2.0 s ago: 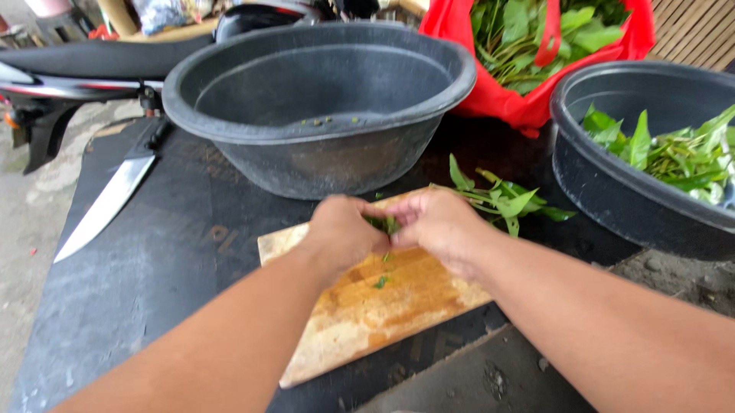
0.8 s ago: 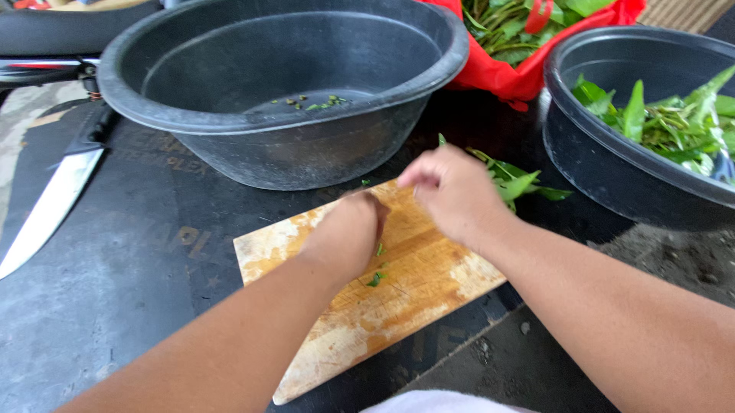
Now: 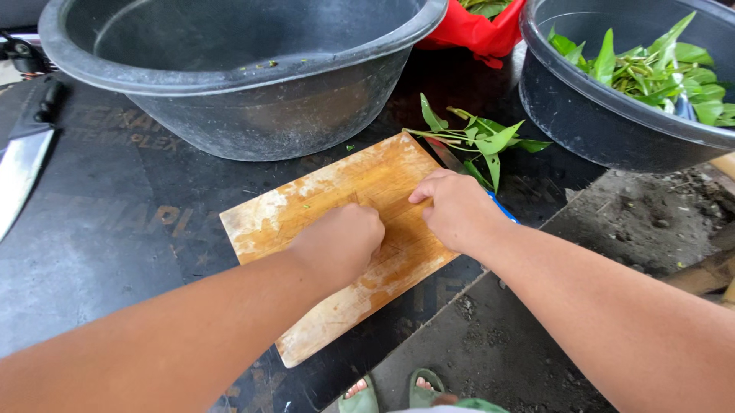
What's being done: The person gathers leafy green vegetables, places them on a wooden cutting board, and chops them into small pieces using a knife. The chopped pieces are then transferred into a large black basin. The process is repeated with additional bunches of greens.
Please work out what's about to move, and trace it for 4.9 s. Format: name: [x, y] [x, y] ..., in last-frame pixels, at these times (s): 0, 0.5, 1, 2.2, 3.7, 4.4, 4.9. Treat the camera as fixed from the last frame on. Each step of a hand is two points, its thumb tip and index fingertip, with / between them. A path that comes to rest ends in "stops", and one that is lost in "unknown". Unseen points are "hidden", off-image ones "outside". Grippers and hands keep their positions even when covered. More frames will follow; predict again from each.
bunch of leafy green stems: [479, 138] [479, 138] [479, 138] [488, 92] [445, 156] [478, 165] [477, 176]
left hand: [364, 252]/[365, 255] [400, 130]/[405, 136] [322, 37]/[323, 15] [484, 75]/[471, 100] [471, 124]/[452, 140] [496, 120]/[480, 153] [493, 143]/[492, 132]
right hand: [430, 213]/[417, 203] [434, 206]/[422, 195] [501, 112]/[491, 106] [502, 95]/[493, 79] [499, 124]/[503, 126] [508, 107]/[500, 109] [515, 114]/[509, 107]

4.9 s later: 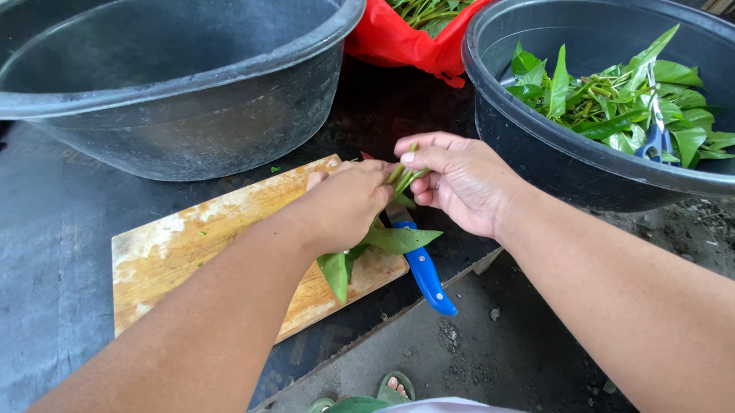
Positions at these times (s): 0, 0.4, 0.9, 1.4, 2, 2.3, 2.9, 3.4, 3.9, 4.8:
blue-handled knife: [407, 228] [407, 228] [404, 225] [400, 224] [348, 269] [350, 269] [326, 264] [330, 254] [322, 264] [307, 261]
bunch of leafy green stems: [370, 225] [355, 243] [238, 244] [248, 245] [247, 247] [245, 246] [243, 248] [240, 248] [237, 247] [244, 254]
left hand: [386, 190]/[396, 175] [407, 200]/[388, 189] [291, 232]/[275, 224] [309, 237]/[316, 223] [324, 247]/[318, 222] [320, 242]/[320, 227] [318, 238]/[315, 228] [315, 237]/[307, 233] [315, 237]/[304, 235] [306, 233]/[303, 227]
right hand: [410, 160]/[406, 152] [397, 173]/[401, 169] [402, 234]/[416, 211] [396, 240]/[410, 209] [349, 283]/[360, 272] [355, 292]/[369, 279] [340, 307]/[354, 248] [348, 311]/[352, 242] [327, 303]/[344, 247] [314, 298]/[329, 240]

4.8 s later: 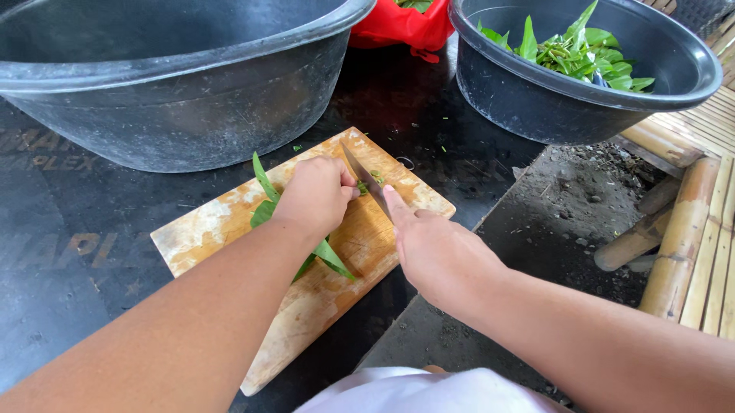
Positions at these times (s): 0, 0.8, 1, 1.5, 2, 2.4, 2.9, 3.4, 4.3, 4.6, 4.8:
blue-handled knife: [382, 204] [382, 209] [373, 206] [384, 222] [376, 214] [364, 208] [364, 212] [374, 220] [368, 215] [372, 210] [361, 215]
bunch of leafy green stems: [301, 218] [305, 225] [304, 227] [304, 229] [304, 230] [314, 232] [319, 230] [326, 227] [327, 218] [325, 208] [323, 210]
left hand: [353, 193]/[347, 189] [348, 197]/[345, 196] [348, 198]/[346, 197] [345, 197]/[343, 198] [332, 202]/[339, 199] [336, 204]/[337, 187] [337, 203]/[329, 201] [334, 199]/[329, 196] [325, 210]/[327, 199] [316, 202]/[321, 198] [322, 203]/[322, 197]
right hand: [399, 233]/[396, 184] [396, 234]/[387, 185] [388, 226]/[383, 185] [404, 253]/[399, 204] [395, 240]/[386, 195] [378, 231]/[374, 186] [385, 238]/[373, 193] [393, 246]/[380, 199] [391, 242]/[380, 197] [390, 234]/[377, 184] [379, 241]/[371, 197]

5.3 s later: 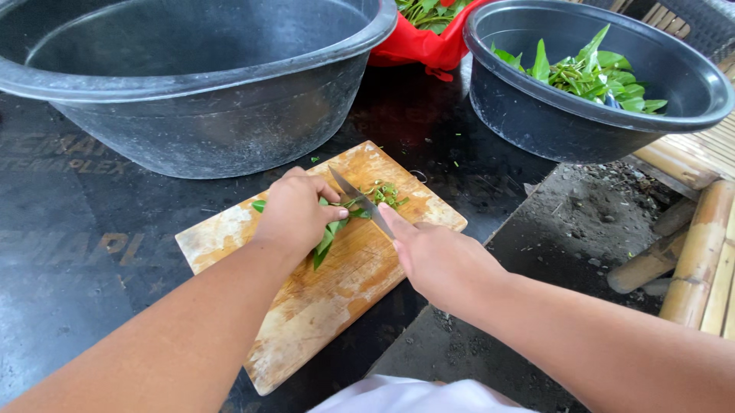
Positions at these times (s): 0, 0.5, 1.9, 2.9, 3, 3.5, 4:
blue-handled knife: [380, 220] [368, 222] [365, 221] [370, 235] [369, 230] [349, 218] [366, 229]
bunch of leafy green stems: [345, 213] [344, 215] [360, 207] [358, 208] [357, 205] [365, 201] [359, 200]
left hand: [344, 215]/[333, 202] [343, 214]/[333, 210] [337, 219]/[331, 207] [324, 230]/[324, 231] [323, 228]/[323, 226] [329, 213]/[328, 211] [325, 221]/[319, 221]
right hand: [402, 248]/[390, 206] [387, 247]/[375, 201] [384, 245]/[376, 204] [388, 255]/[365, 212] [391, 253]/[369, 205] [370, 246]/[360, 208] [388, 252]/[367, 206]

